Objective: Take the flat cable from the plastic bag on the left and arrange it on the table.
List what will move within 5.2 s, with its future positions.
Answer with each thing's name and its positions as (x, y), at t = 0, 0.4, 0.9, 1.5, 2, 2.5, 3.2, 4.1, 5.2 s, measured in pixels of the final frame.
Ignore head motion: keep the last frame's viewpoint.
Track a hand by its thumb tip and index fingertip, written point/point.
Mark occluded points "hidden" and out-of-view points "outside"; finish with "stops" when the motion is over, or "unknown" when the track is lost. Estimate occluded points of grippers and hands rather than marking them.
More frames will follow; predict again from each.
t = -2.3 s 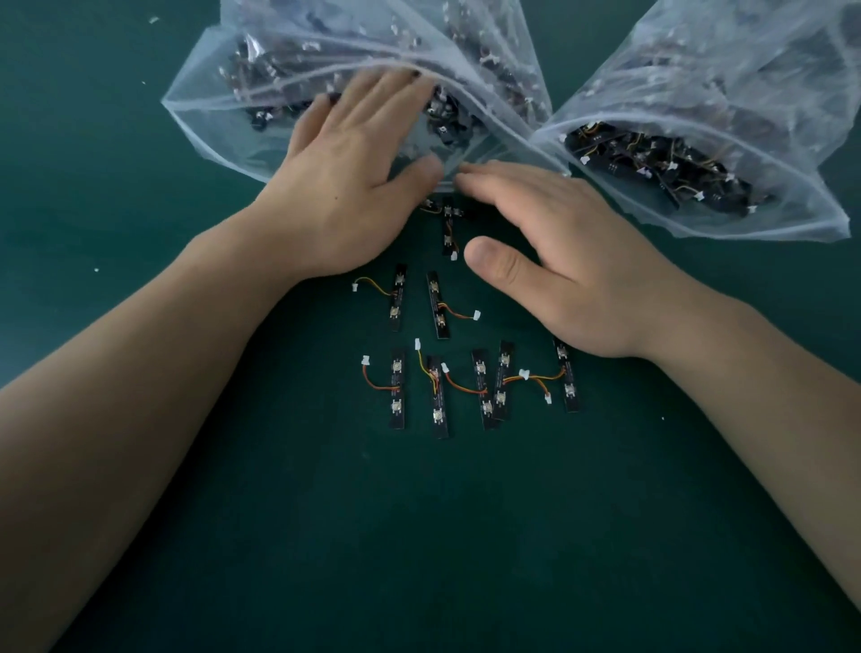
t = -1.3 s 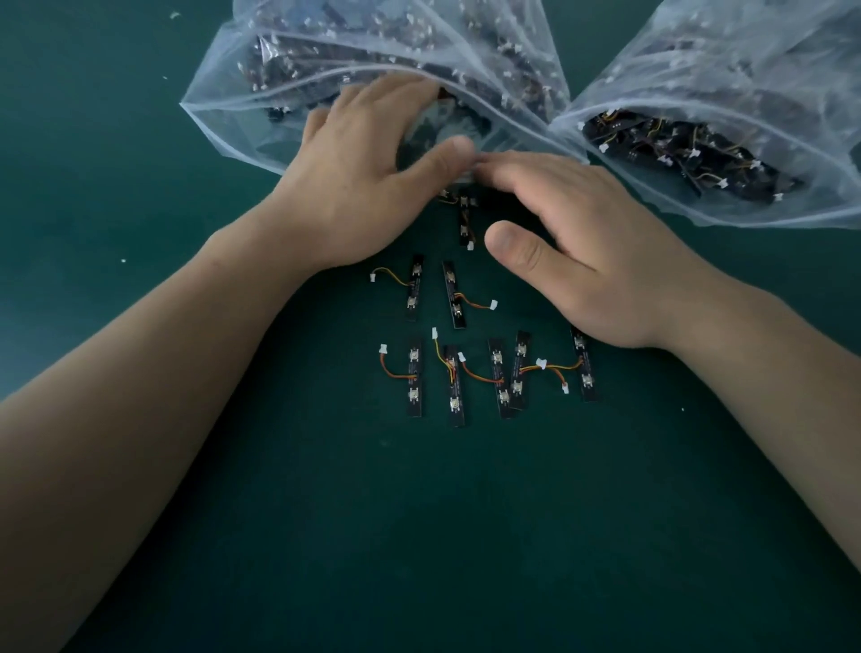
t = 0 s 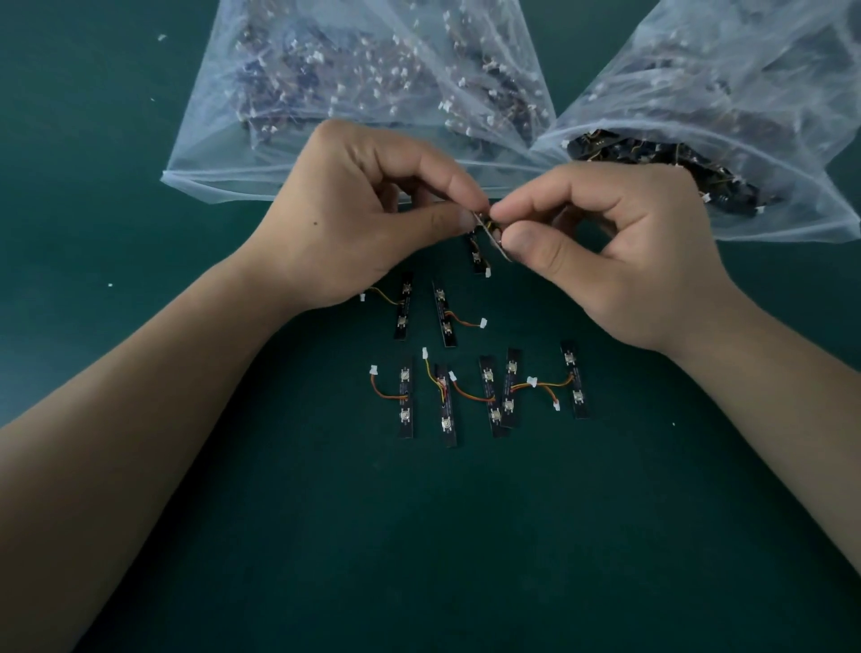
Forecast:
black flat cable with orange wire: (492, 237) (483, 252) (483, 245) (494, 278) (488, 317) (479, 310) stops
black flat cable with orange wire: (475, 252) (475, 252) (475, 252) (475, 252) (475, 252) (475, 252) (474, 241) (467, 247) (505, 298)
left hand: (471, 209)/(472, 200) (473, 207)/(478, 202) (462, 206)/(465, 207) (454, 232)/(460, 209) (467, 232)/(474, 209) (467, 237)/(473, 215) (461, 217)/(477, 202) (473, 255)/(497, 194) (460, 221)/(476, 186)
right hand: (508, 228)/(501, 215) (505, 222)/(497, 219) (519, 244)/(515, 251) (521, 279)/(543, 286) (510, 312)/(531, 314) (491, 311)/(524, 314) (483, 273)/(490, 271) (514, 215)/(509, 222) (546, 288)/(558, 297)

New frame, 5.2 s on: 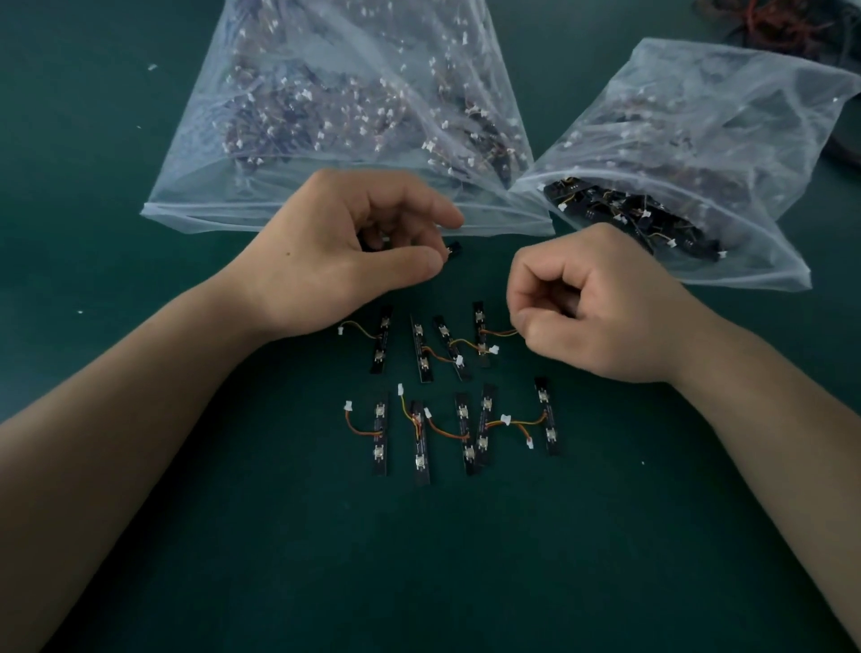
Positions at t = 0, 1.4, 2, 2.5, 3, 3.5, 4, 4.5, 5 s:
black flat cable with orange wire: (449, 249) (452, 264) (461, 268) (524, 242) (484, 259) (488, 259) (492, 254) (518, 272) (515, 286)
left hand: (438, 257)/(455, 224) (434, 257)/(443, 248) (445, 256)/(442, 250) (435, 248)/(433, 245) (442, 262)/(444, 263) (443, 250)/(439, 256) (443, 254)/(448, 247) (428, 234)/(438, 226) (426, 236)/(438, 218)
right hand: (521, 323)/(532, 333) (492, 262)/(481, 251) (486, 262)/(483, 260) (553, 235)/(565, 249) (513, 251)/(528, 267) (511, 243)/(515, 261) (493, 262)/(476, 220) (509, 304)/(519, 271) (517, 270)/(504, 260)

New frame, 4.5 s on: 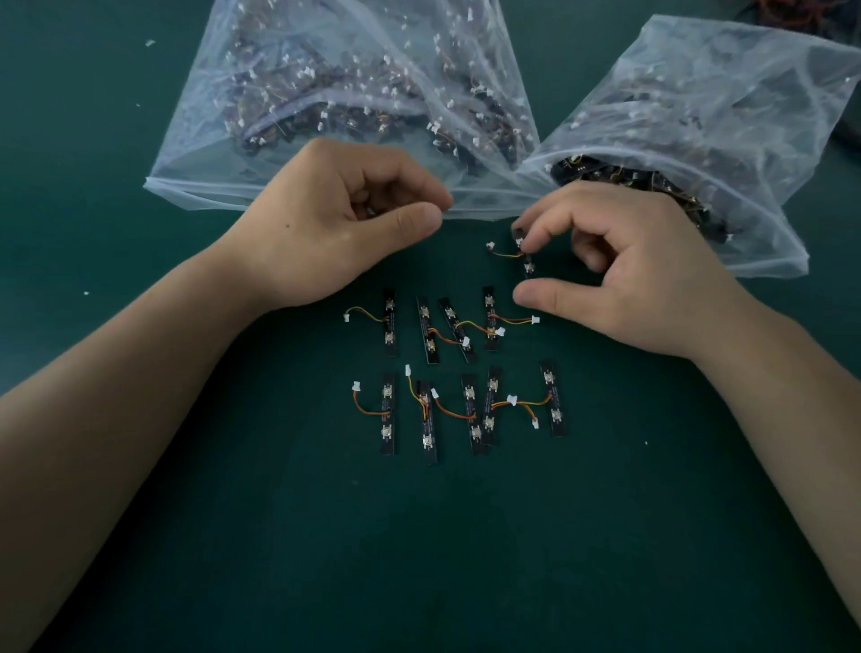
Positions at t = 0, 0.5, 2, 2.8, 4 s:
black flat cable with orange wire: (525, 254) (521, 269) (545, 317) stops
left hand: (434, 215)/(444, 207) (432, 217)/(444, 200) (435, 222)/(449, 204) (435, 223)/(449, 210) (401, 218)/(450, 214)
right hand: (515, 287)/(525, 253) (523, 253)/(510, 243) (545, 289)/(535, 294) (545, 280)/(575, 271) (573, 263)/(558, 270)

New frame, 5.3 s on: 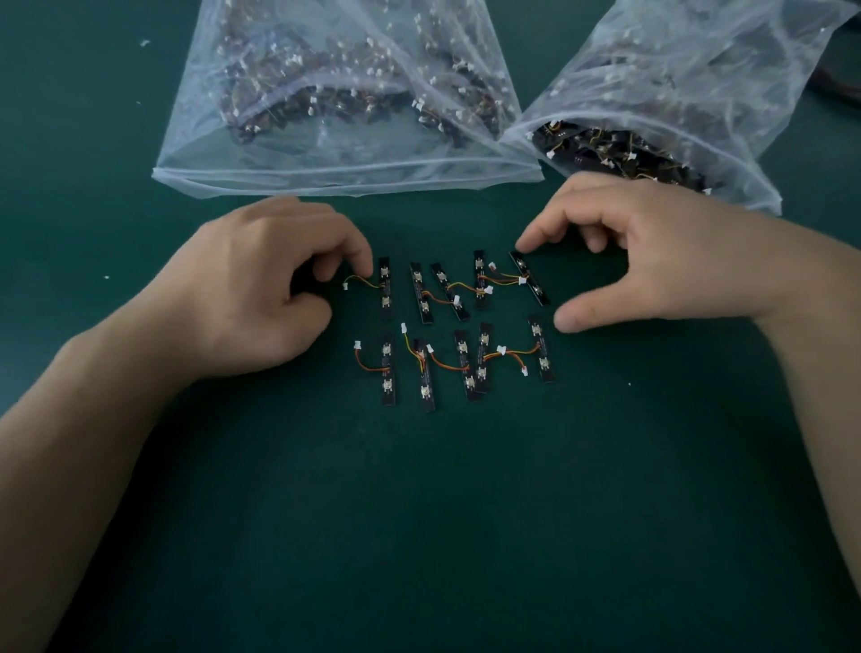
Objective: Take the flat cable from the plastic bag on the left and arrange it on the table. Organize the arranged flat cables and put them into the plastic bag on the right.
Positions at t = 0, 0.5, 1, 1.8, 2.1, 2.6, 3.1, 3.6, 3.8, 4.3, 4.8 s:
black flat cable with orange wire: (530, 277) (531, 277) (484, 284) hidden hidden hidden hidden hidden hidden hidden hidden
bunch of black flat cables with orange wires: (459, 327) (460, 331) (451, 337) (456, 261) (463, 247) (460, 234) (456, 232) (474, 239) (475, 243) (475, 225) (493, 196)
left hand: (303, 304)/(366, 275) (406, 357)/(394, 284) (409, 368)/(411, 295) (453, 277)/(430, 250) (453, 262)/(422, 251) (426, 255)/(409, 209) (435, 245)/(425, 233) (440, 248)/(437, 236) (442, 251)/(439, 241) (444, 228)/(448, 222) (431, 207)/(430, 180)
right hand: (551, 340)/(516, 256) (545, 353)/(525, 269) (500, 359)/(470, 286) (481, 272)/(472, 250) (434, 299)/(484, 242) (476, 244)/(482, 222) (480, 238)/(485, 230) (463, 278)/(464, 196) (455, 266)/(465, 230) (455, 235)/(461, 218) (496, 191)/(507, 207)

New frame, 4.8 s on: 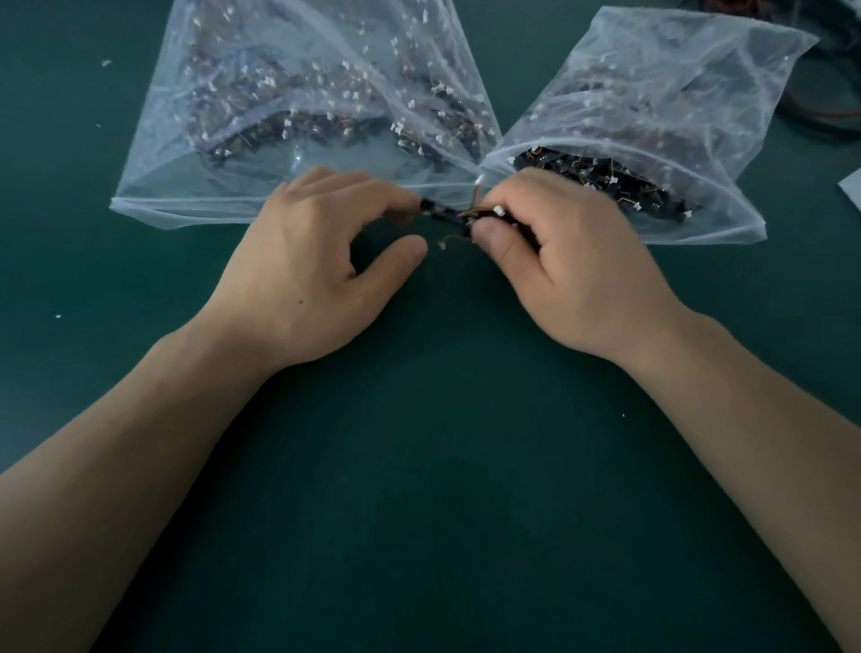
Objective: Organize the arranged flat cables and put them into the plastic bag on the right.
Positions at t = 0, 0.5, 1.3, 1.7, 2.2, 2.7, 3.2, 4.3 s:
bunch of black flat cables with orange wires: (478, 221) (567, 166) (548, 184) (549, 172) (551, 162) (569, 145) (569, 156) (564, 173)
smaller clear zip bag of cables: (648, 125) (651, 117) (653, 123) (653, 122) (653, 119) (655, 109) (657, 108) (653, 126)
left hand: (414, 236)/(412, 206) (398, 239)/(400, 200) stops
right hand: (481, 218)/(492, 232) (579, 160)/(593, 180) (534, 195)/(537, 193) (563, 202)/(558, 182) (567, 181)/(568, 181) (558, 200)/(563, 170) (551, 200)/(569, 191) (558, 174)/(565, 197)

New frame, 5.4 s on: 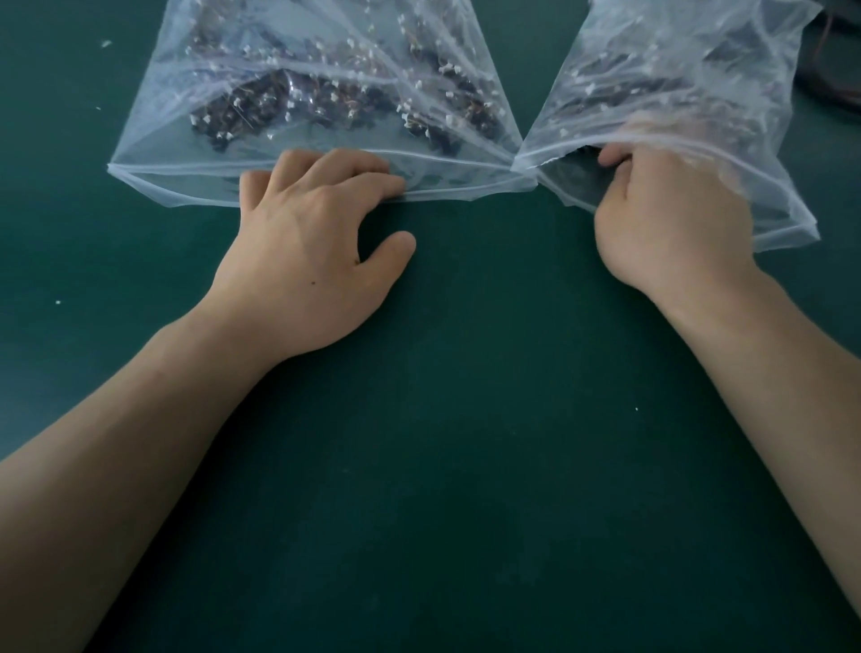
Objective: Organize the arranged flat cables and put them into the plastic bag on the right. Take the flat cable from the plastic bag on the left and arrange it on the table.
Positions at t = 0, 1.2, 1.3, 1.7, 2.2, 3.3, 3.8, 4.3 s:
large clear zip bag of cables: (319, 85) (319, 85) (319, 85) (320, 81) (321, 72) (327, 65) (330, 56) (320, 58)
left hand: (405, 227)/(400, 180) (404, 227)/(402, 180) (404, 227)/(402, 180) (389, 213)/(354, 180) (388, 217)/(333, 175) (389, 131)/(336, 92) (439, 120)/(396, 164) (422, 249)/(413, 164)
right hand: (626, 164)/(605, 160) (575, 174)/(602, 125) (570, 188)/(610, 136) (478, 239)/(477, 217) (414, 280)/(411, 195) (398, 231)/(436, 132) (445, 236)/(451, 230) (456, 255)/(478, 258)

